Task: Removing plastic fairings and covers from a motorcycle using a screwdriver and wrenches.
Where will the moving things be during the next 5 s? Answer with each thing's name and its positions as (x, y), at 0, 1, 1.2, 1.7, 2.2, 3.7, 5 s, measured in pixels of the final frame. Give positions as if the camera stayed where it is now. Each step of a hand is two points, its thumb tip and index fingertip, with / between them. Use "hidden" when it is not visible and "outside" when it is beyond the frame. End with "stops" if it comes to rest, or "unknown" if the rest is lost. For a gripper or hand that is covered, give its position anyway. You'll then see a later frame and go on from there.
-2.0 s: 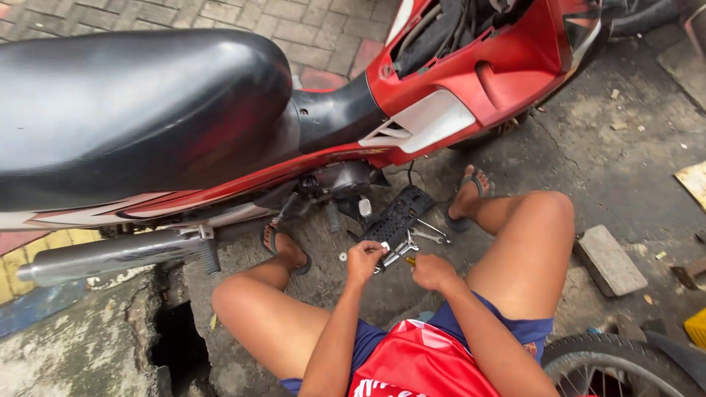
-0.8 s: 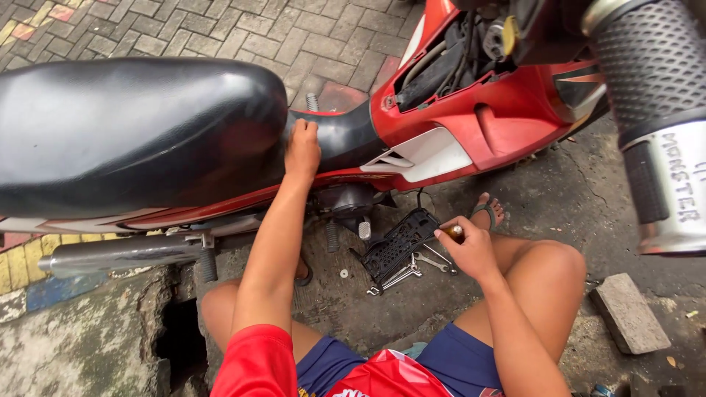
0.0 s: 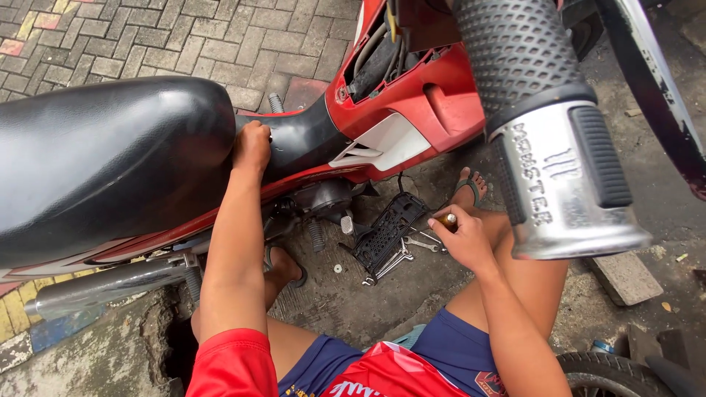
yellow-handled screwdriver: (447, 221) (441, 221) (440, 220) (439, 221) (421, 227) (260, 103) (252, 104)
left hand: (264, 135)/(262, 142) (272, 145)/(267, 144) (270, 143)/(269, 145) (276, 155)/(271, 150) (285, 175)/(281, 160) (183, 107)/(161, 86) (182, 108)/(160, 87)
right hand: (432, 221)/(435, 217) (429, 225)/(430, 221) (426, 225)/(428, 222) (427, 227)/(429, 221) (422, 224)/(429, 218) (265, 81)/(272, 85) (247, 81)/(251, 62)

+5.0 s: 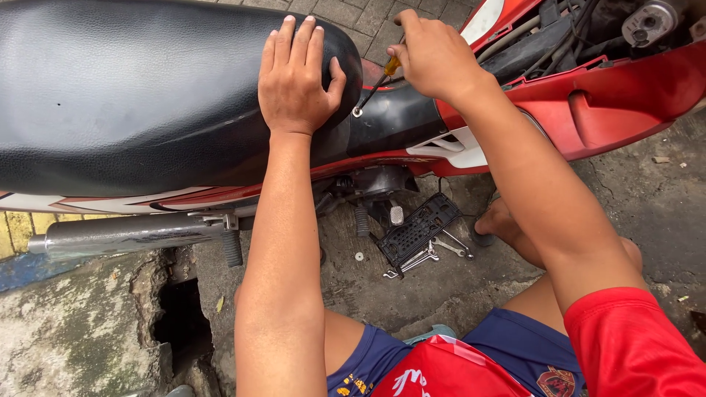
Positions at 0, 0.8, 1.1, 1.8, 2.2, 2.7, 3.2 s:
right hand: (394, 47)/(402, 27) (381, 46)/(410, 41) (395, 58)/(395, 25) (384, 56)/(409, 47) (381, 52)/(408, 41) (384, 54)/(409, 45) (394, 56)/(409, 26)

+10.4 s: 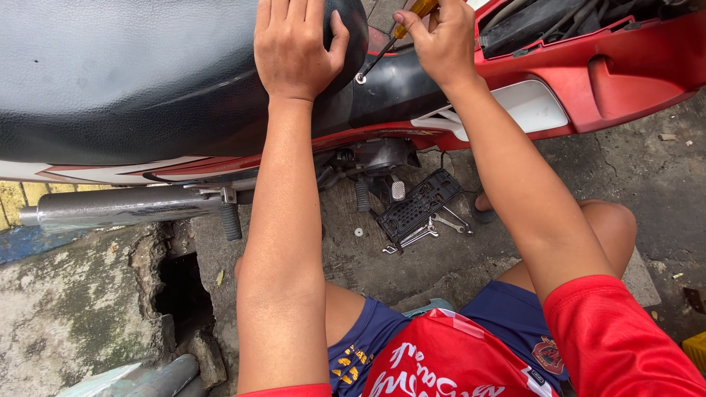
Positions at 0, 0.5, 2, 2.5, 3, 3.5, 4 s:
yellow-handled screwdriver: (397, 33) (380, 38) (397, 47) (398, 45) (385, 48) (402, 40) (392, 43)
left hand: (333, 13)/(319, 12) (331, 11)/outside stops
right hand: (399, 11)/(417, 5) (401, 24)/(401, 22) (417, 55)/(412, 22) (409, 37)/(409, 32) (400, 19)/(407, 35) (415, 52)/(423, 30) (415, 34)/(410, 31)

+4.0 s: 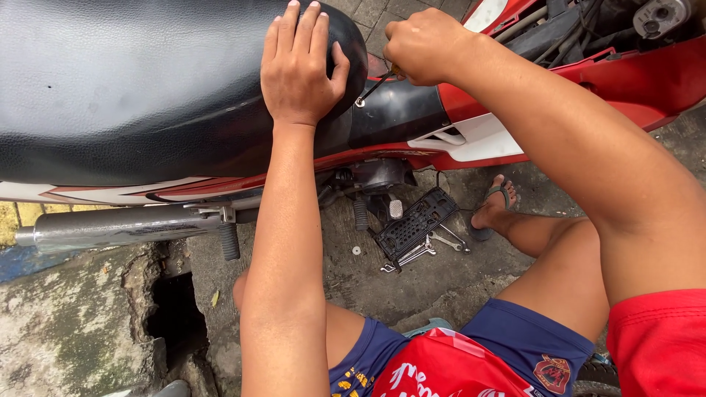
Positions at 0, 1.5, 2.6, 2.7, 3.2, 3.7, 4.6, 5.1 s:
yellow-handled screwdriver: (389, 73) (387, 58) (395, 70) (398, 66) (384, 60) (382, 56) (382, 55) (393, 59)
right hand: (411, 65)/(407, 62) (372, 32)/(369, 10) (439, 28)/(425, 27) (433, 24)/(416, 26) outside/(387, 32) outside/(376, 15) (388, 3)/(378, 16) (417, 20)/(417, 35)

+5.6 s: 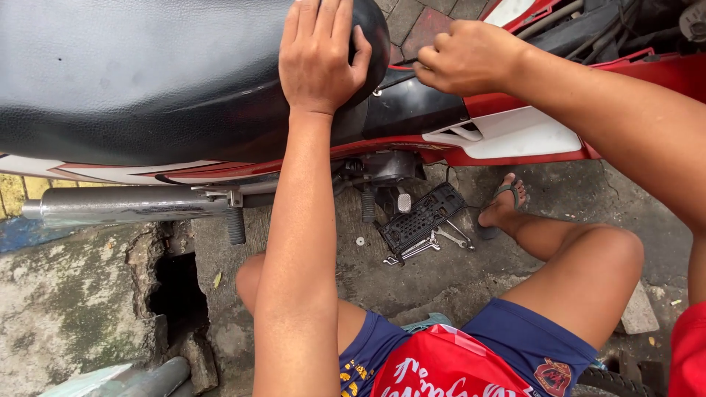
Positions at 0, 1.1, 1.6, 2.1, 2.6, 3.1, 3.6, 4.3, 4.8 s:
yellow-handled screwdriver: (413, 68) (416, 67) (430, 63) (481, 198) (477, 192) (479, 190) (476, 191) stops
left hand: (354, 29)/outside (357, 26)/(349, 37) (357, 23)/(347, 42) (360, 33)/(346, 50) (360, 159)/(369, 125) (383, 162)/(375, 127) (377, 158)/(356, 137) (377, 137)/(356, 118) (376, 140)/(360, 120)
right hand: (435, 63)/(432, 65) (442, 49)/(446, 55) (439, 68)/(441, 57) (489, 212)/(484, 203) (479, 207)/(479, 196) (483, 211)/(484, 197) (480, 211)/(481, 198) (482, 214)/(481, 201) (480, 217)/(479, 204)

